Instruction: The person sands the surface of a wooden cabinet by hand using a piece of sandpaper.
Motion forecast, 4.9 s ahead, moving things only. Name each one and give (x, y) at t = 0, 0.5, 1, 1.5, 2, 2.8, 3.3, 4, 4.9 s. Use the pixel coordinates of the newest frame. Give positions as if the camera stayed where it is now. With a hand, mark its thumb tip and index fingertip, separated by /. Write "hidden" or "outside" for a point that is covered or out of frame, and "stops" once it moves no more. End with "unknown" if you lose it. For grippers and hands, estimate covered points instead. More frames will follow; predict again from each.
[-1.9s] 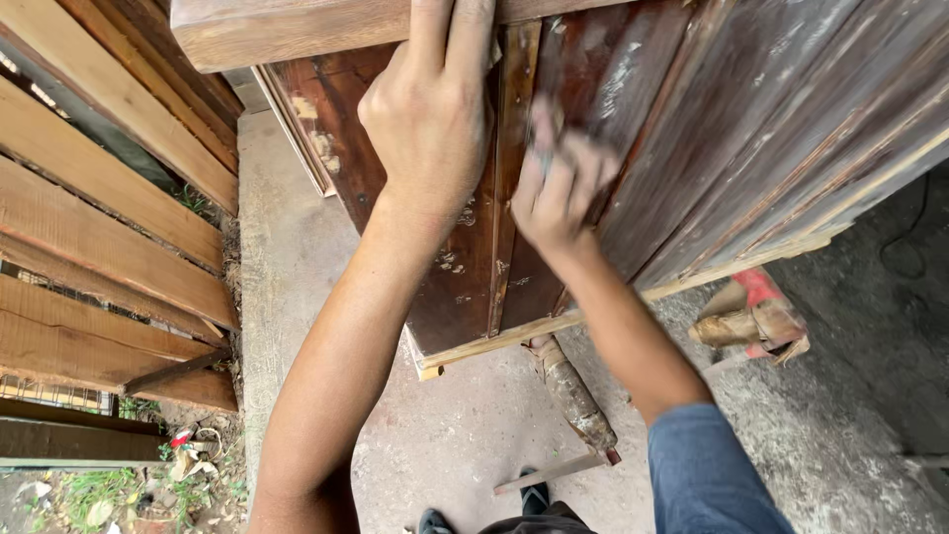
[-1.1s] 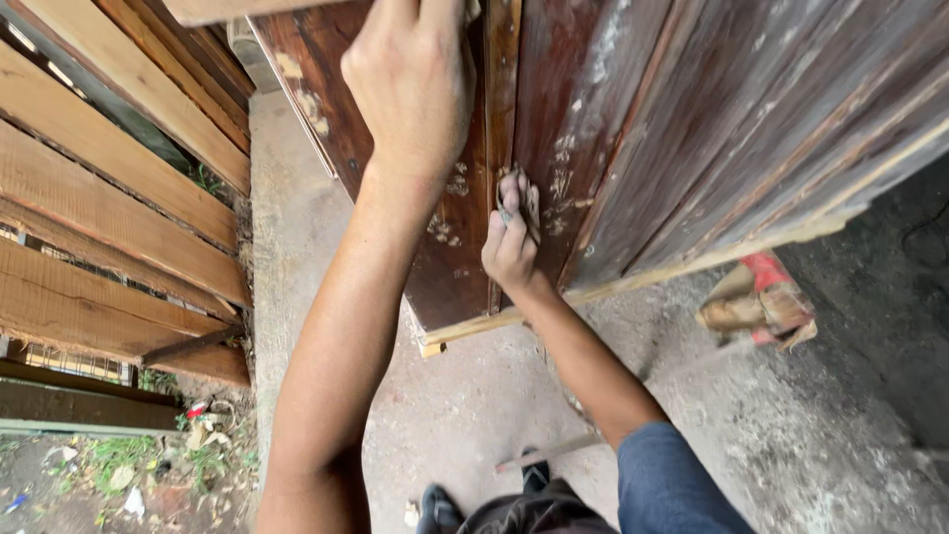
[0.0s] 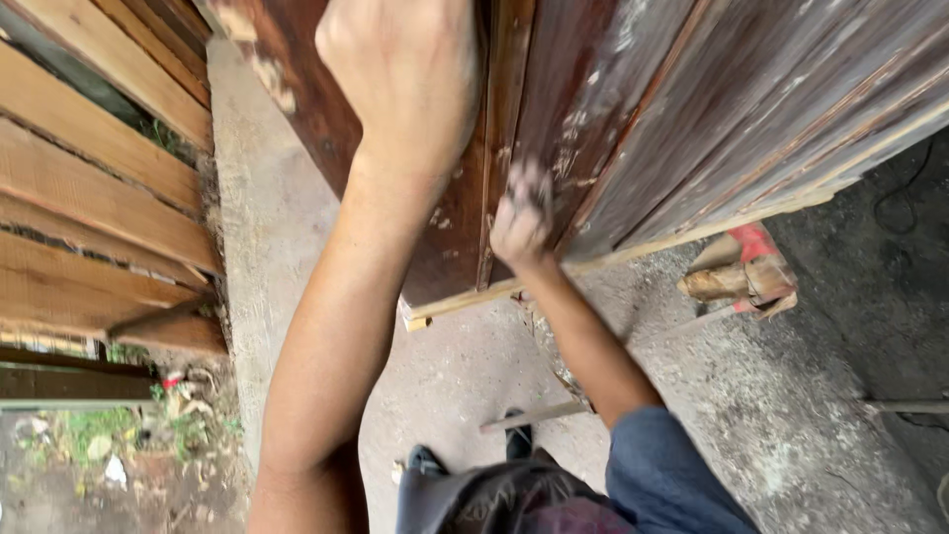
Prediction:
gray sandpaper piece: (531, 190) (549, 189) (560, 170) (572, 150) (584, 131) (565, 186) (580, 117) (603, 110) (580, 172)
small crumpled tan sandpaper wad: hidden hidden hidden hidden hidden (500, 104) (500, 107) (482, 120) (483, 119)
left hand: outside (470, 2)/(469, 13) outside outside (438, 4)/outside (508, 68)/(456, 14) (508, 76)/(458, 13) (495, 85)/(439, 30) (495, 78)/(436, 19)
right hand: (512, 191)/(517, 168) (511, 192)/(516, 165) (466, 252)/(510, 197) (503, 191)/(558, 138) (506, 188)/(571, 135) (498, 215)/(561, 162) (505, 191)/(574, 129) (518, 178)/(598, 114) (551, 195)/(566, 169)

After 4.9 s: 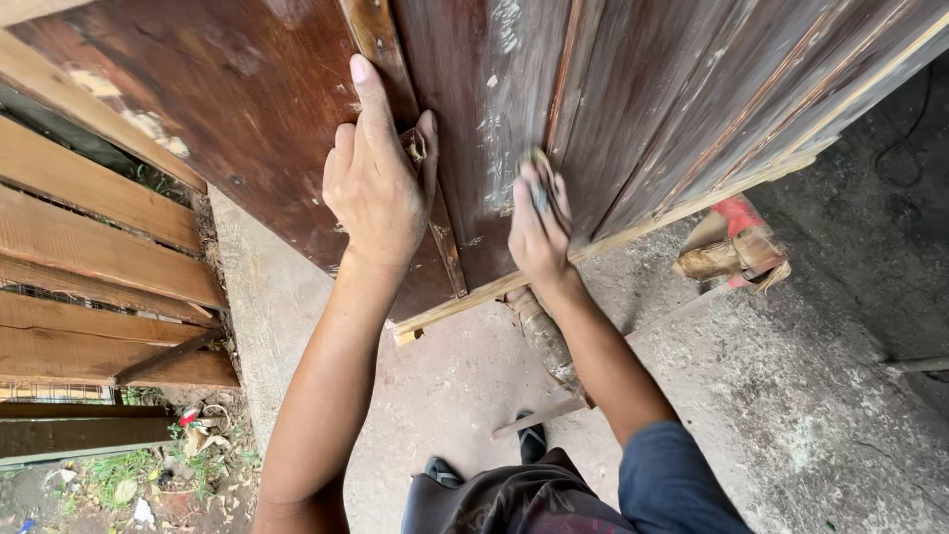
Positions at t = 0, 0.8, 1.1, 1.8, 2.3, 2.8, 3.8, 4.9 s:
gray sandpaper piece: (540, 175) outside outside outside outside (460, 3) (524, 45) (551, 93)
small crumpled tan sandpaper wad: (414, 145) (358, 25) outside hidden hidden hidden hidden outside
left hand: (423, 104)/(348, 62) outside outside outside outside outside (431, 30)/outside (418, 10)/outside
right hand: (516, 200)/(524, 174) (485, 60)/outside (471, 13)/outside outside (506, 13)/outside (444, 39)/outside (466, 118)/(502, 39) (462, 150)/(537, 63)

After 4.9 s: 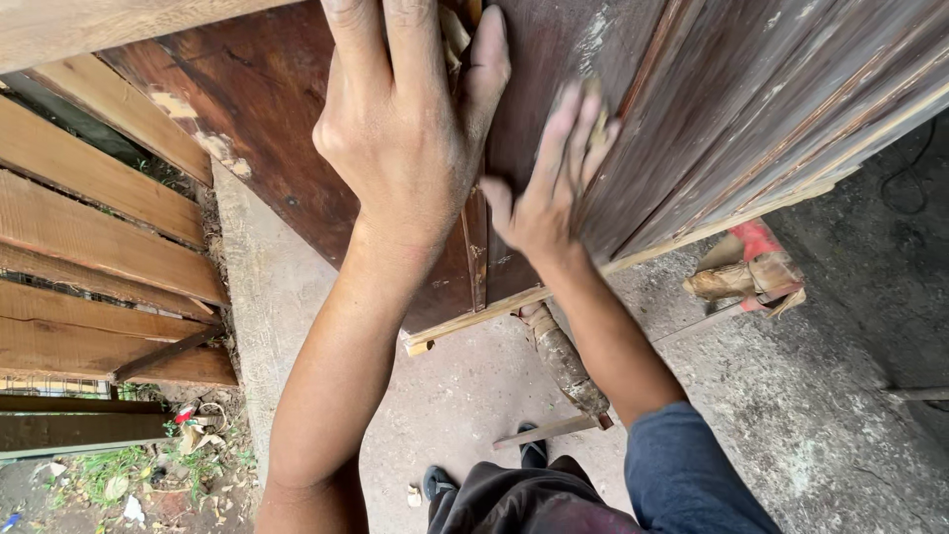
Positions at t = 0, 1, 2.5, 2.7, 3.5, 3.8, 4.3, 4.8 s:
gray sandpaper piece: (593, 126) (575, 120) (592, 370) (603, 371) (627, 528) outside (524, 429) (513, 378)
small crumpled tan sandpaper wad: (457, 30) (448, 41) hidden hidden outside outside (490, 455) (470, 382)
left hand: (473, 41)/outside (490, 14)/outside unknown
right hand: (495, 178)/(580, 95) (488, 181)/(563, 109) (570, 383)/(590, 351) (598, 372)/(601, 351) (640, 518)/(632, 473) (612, 525)/(597, 518) (527, 435)/(519, 424) (511, 377)/(531, 360)

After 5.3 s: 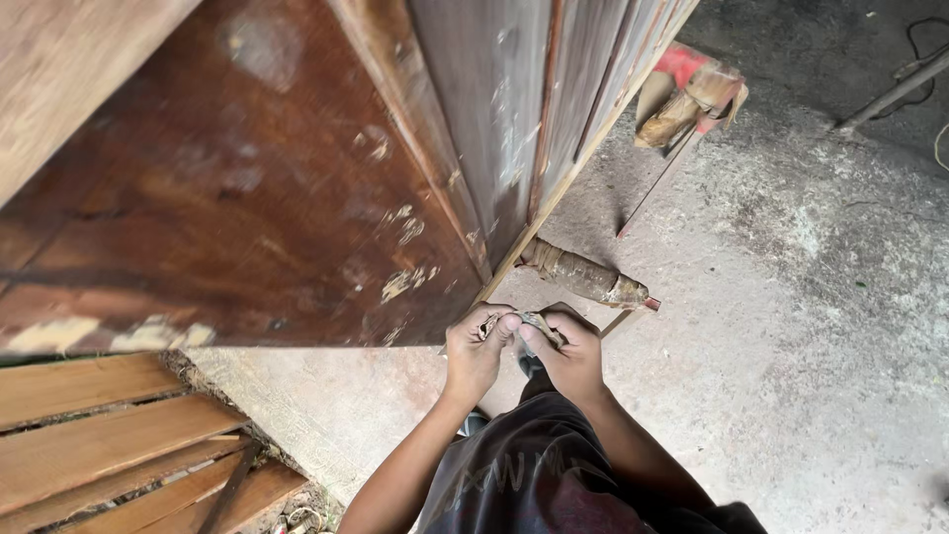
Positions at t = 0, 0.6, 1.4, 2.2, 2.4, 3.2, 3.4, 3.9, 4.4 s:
gray sandpaper piece: (540, 326) (546, 122) (534, 97) outside outside (565, 79) (539, 182) (541, 214) (516, 377)
small crumpled tan sandpaper wad: (488, 325) (478, 270) (471, 280) (454, 282) (460, 283) (487, 264) (488, 262) (463, 292) (480, 392)
left hand: (517, 318)/(517, 317) (488, 257)/(446, 220) (478, 271)/(440, 236) (468, 268)/(420, 223) (472, 265)/(424, 217) (497, 258)/(450, 215) (497, 256)/(450, 217) (474, 277)/(461, 244) (494, 385)/(493, 364)
right hand: (527, 328)/(530, 324) (536, 107)/(545, 102) (525, 87)/(536, 79) outside outside (551, 59)/(560, 54) (530, 164)/(531, 165) (534, 216)/(532, 208) (507, 379)/(509, 367)

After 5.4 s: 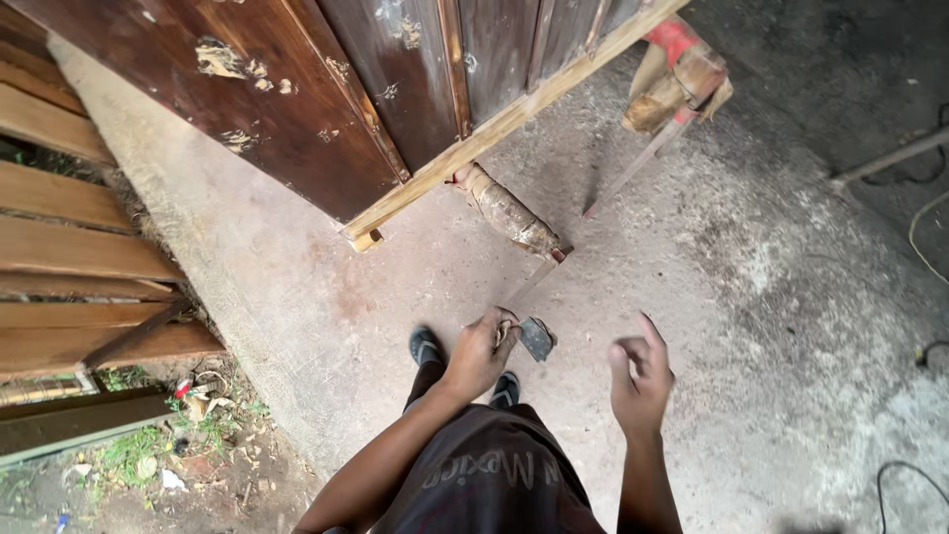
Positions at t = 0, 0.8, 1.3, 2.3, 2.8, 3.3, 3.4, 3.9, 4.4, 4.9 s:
gray sandpaper piece: (535, 338) (559, 264) (546, 240) (561, 269) (532, 285) (491, 295) (478, 293) (497, 228) (516, 210) (466, 226)
small crumpled tan sandpaper wad: (503, 332) (521, 271) (514, 268) (530, 308) (513, 331) (463, 333) (449, 331) (439, 307) (429, 283) (418, 257)
left hand: (516, 331)/(508, 325) (540, 267)/(537, 260) (531, 251)/(528, 251) (553, 288)/(540, 287) (533, 316)/(519, 311) (475, 312)/(472, 309) (466, 308)/(460, 305) (482, 232)/(475, 227) (498, 215)/(488, 220) (450, 236)/(441, 237)
right hand: (617, 348)/(643, 318) (589, 287)/(596, 255) (552, 249)/(540, 212) (561, 276)/(552, 268) (538, 281)/(528, 270) (492, 290)/(487, 290) (481, 285)/(475, 288) (503, 228)/(491, 239) (521, 209)/(502, 204) (474, 229)/(458, 215)

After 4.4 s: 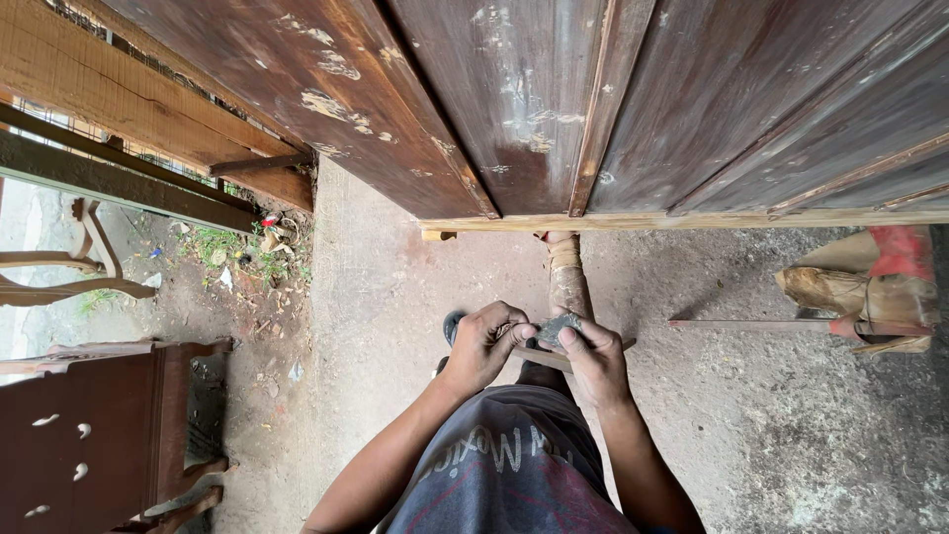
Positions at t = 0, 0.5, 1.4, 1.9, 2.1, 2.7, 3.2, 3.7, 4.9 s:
gray sandpaper piece: (556, 332) (501, 313) (499, 313) (515, 309) (531, 285) (542, 84) (523, 173) (556, 124) (498, 213)
small crumpled tan sandpaper wad: (434, 335) (440, 309) (457, 282) (469, 286) (424, 237) (377, 123) outside outside hidden
left hand: (532, 330)/(522, 325) (477, 315)/(471, 307) (483, 294)/(478, 289) (497, 289)/(484, 277) (456, 233)/(448, 217) outside outside outside (442, 483)/(470, 488)
right hand: (565, 331)/(554, 311) (508, 318)/(507, 293) (516, 323)/(512, 295) (530, 305)/(536, 264) (543, 288)/(559, 246) (512, 89)/(516, 67) (466, 186)/(508, 160) (473, 157)/(533, 123) (510, 232)/(523, 195)

